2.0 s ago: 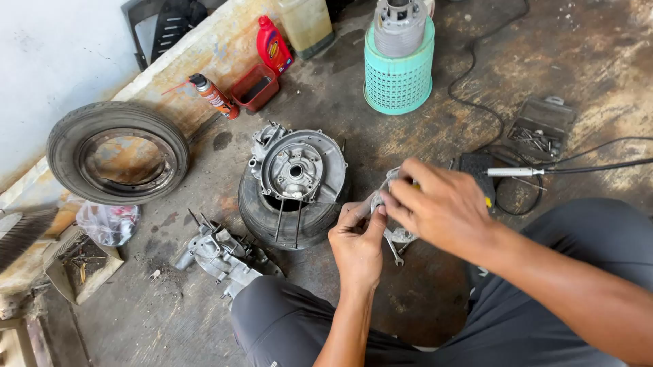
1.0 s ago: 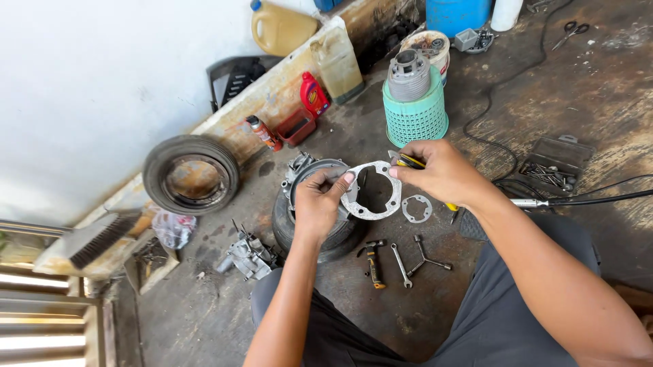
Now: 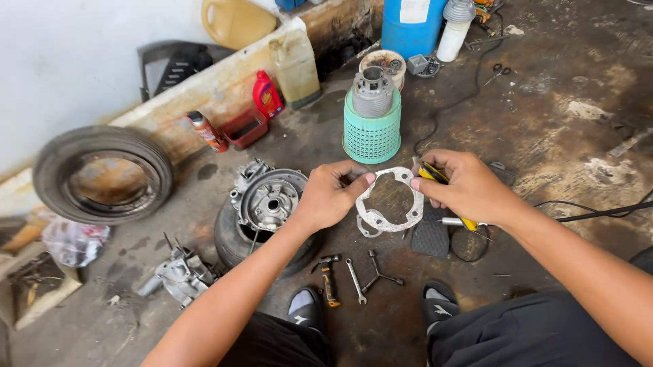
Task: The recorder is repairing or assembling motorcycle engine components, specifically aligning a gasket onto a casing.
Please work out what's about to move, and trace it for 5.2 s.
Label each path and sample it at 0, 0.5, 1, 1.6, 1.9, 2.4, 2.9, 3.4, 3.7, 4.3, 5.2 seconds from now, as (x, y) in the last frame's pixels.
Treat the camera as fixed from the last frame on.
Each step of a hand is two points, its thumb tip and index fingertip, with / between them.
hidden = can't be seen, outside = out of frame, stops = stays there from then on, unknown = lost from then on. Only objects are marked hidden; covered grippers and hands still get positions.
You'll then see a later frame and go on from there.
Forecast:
large silver metal gasket ring: (390, 200) (408, 204) (434, 215) (424, 234) (410, 236) (397, 238) (394, 240) (398, 239) stops
yellow utility knife: (441, 181) (447, 179) (466, 170) (455, 195) (452, 204) (418, 221) (412, 217) (416, 215) (422, 214) (421, 213) (417, 215)
left hand: (368, 177)/(369, 180) (375, 187)/(381, 183) (398, 212)/(397, 202) (399, 230)/(409, 210) (384, 233)/(395, 212) (380, 234)/(394, 217) (385, 234)/(393, 216) (387, 235)/(395, 216) (388, 236)/(395, 216) (381, 233)/(389, 218) (390, 236)/(393, 222)
right hand: (421, 186)/(416, 178) (431, 183)/(426, 176) (447, 187)/(439, 175) (437, 207)/(434, 192) (437, 210)/(427, 188) (405, 224)/(409, 214) (397, 214)/(414, 216) (402, 212)/(419, 214) stops

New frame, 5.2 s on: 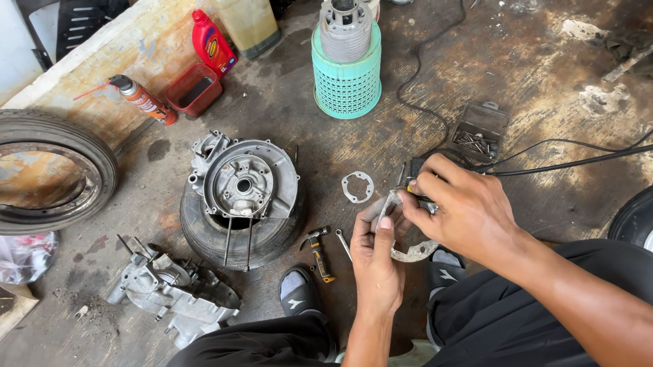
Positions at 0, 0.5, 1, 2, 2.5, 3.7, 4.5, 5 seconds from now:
yellow utility knife: (420, 196) (417, 194) (419, 193) (410, 198) (407, 203) (410, 203) (410, 200) (412, 197)
right hand: (406, 192)/(425, 192) (409, 194)/(425, 196) (409, 187)/(427, 191) (402, 198)/(422, 201) (400, 206)/(418, 207) (405, 203)/(422, 205) (404, 200)/(422, 204) (408, 196)/(424, 200)

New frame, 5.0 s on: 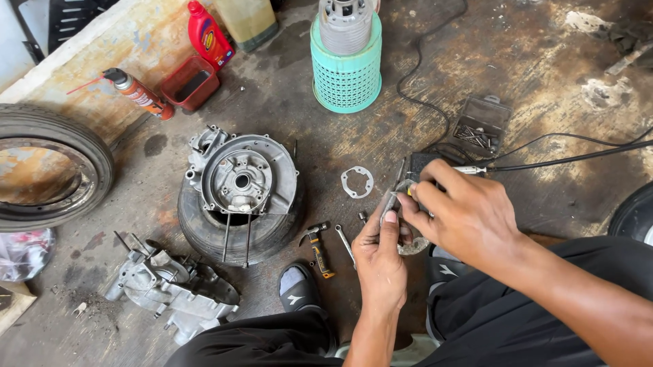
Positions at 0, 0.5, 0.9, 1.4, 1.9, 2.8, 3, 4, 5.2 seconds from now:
yellow utility knife: (413, 193) (421, 192) (413, 199) (418, 198) (427, 197) (416, 192) stops
left hand: (393, 216)/(400, 196) (394, 218)/(401, 195) (393, 216)/(403, 197) (394, 215)/(397, 194) (385, 210)/(391, 193) (386, 213)/(387, 205) stops

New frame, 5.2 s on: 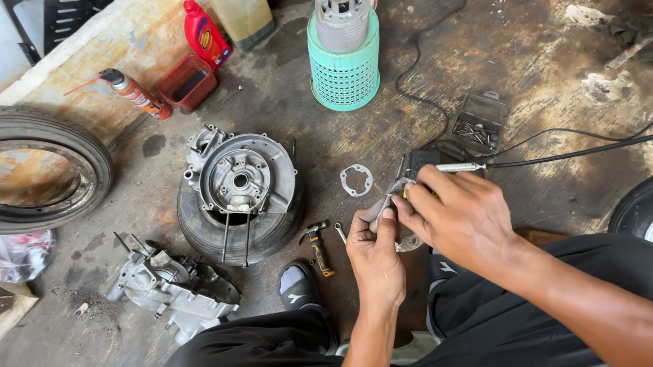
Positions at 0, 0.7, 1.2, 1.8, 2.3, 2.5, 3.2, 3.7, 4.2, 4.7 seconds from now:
large silver metal gasket ring: (404, 214) (404, 213) (402, 214) (408, 217) (410, 205) (412, 198) (418, 197) (419, 201) (419, 203) (427, 205)
yellow utility knife: (409, 194) (410, 193) (413, 185) (428, 190) (425, 196) (422, 200) (412, 204) (413, 203) (425, 194) (425, 190)
left hand: (388, 215)/(391, 206) (389, 215)/(392, 207) (388, 213)/(391, 204) (388, 210)/(390, 195) (390, 211)/(388, 195) (391, 211)/(386, 192) (395, 212)/(390, 198) (397, 214)/(396, 202) (397, 214)/(394, 198) (403, 216)/(401, 205)
right hand: (402, 197)/(418, 197) (406, 193)/(421, 196) (406, 184)/(427, 191) (419, 199)/(418, 175) (423, 198)/(415, 184) (420, 206)/(413, 192) (415, 212)/(421, 205) (417, 210)/(424, 204) (419, 200)/(427, 190) (415, 190)/(437, 189)

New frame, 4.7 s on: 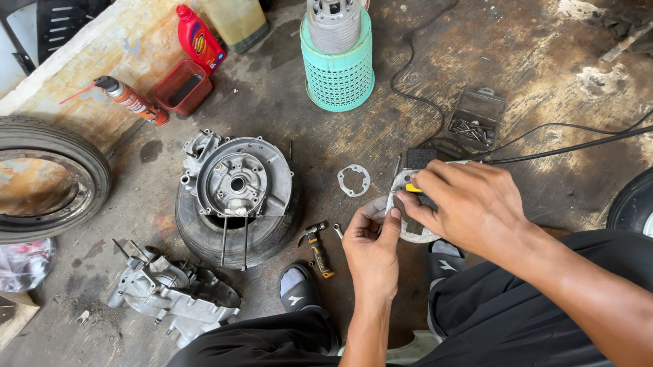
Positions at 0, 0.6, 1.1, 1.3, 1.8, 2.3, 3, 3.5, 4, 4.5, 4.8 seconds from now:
yellow utility knife: (415, 189) (411, 190) (410, 190) (410, 192) (409, 191) (409, 192) (410, 192) (410, 192) (409, 197) (407, 200) (412, 193)
right hand: (406, 189)/(428, 188) (405, 189)/(428, 195) (405, 191)/(423, 192) (404, 193)/(424, 196) (404, 193)/(422, 194) (403, 193)/(421, 192) (405, 192)/(426, 196) (404, 194)/(422, 194) (403, 199)/(424, 202) (402, 202)/(419, 199) (406, 191)/(427, 195)

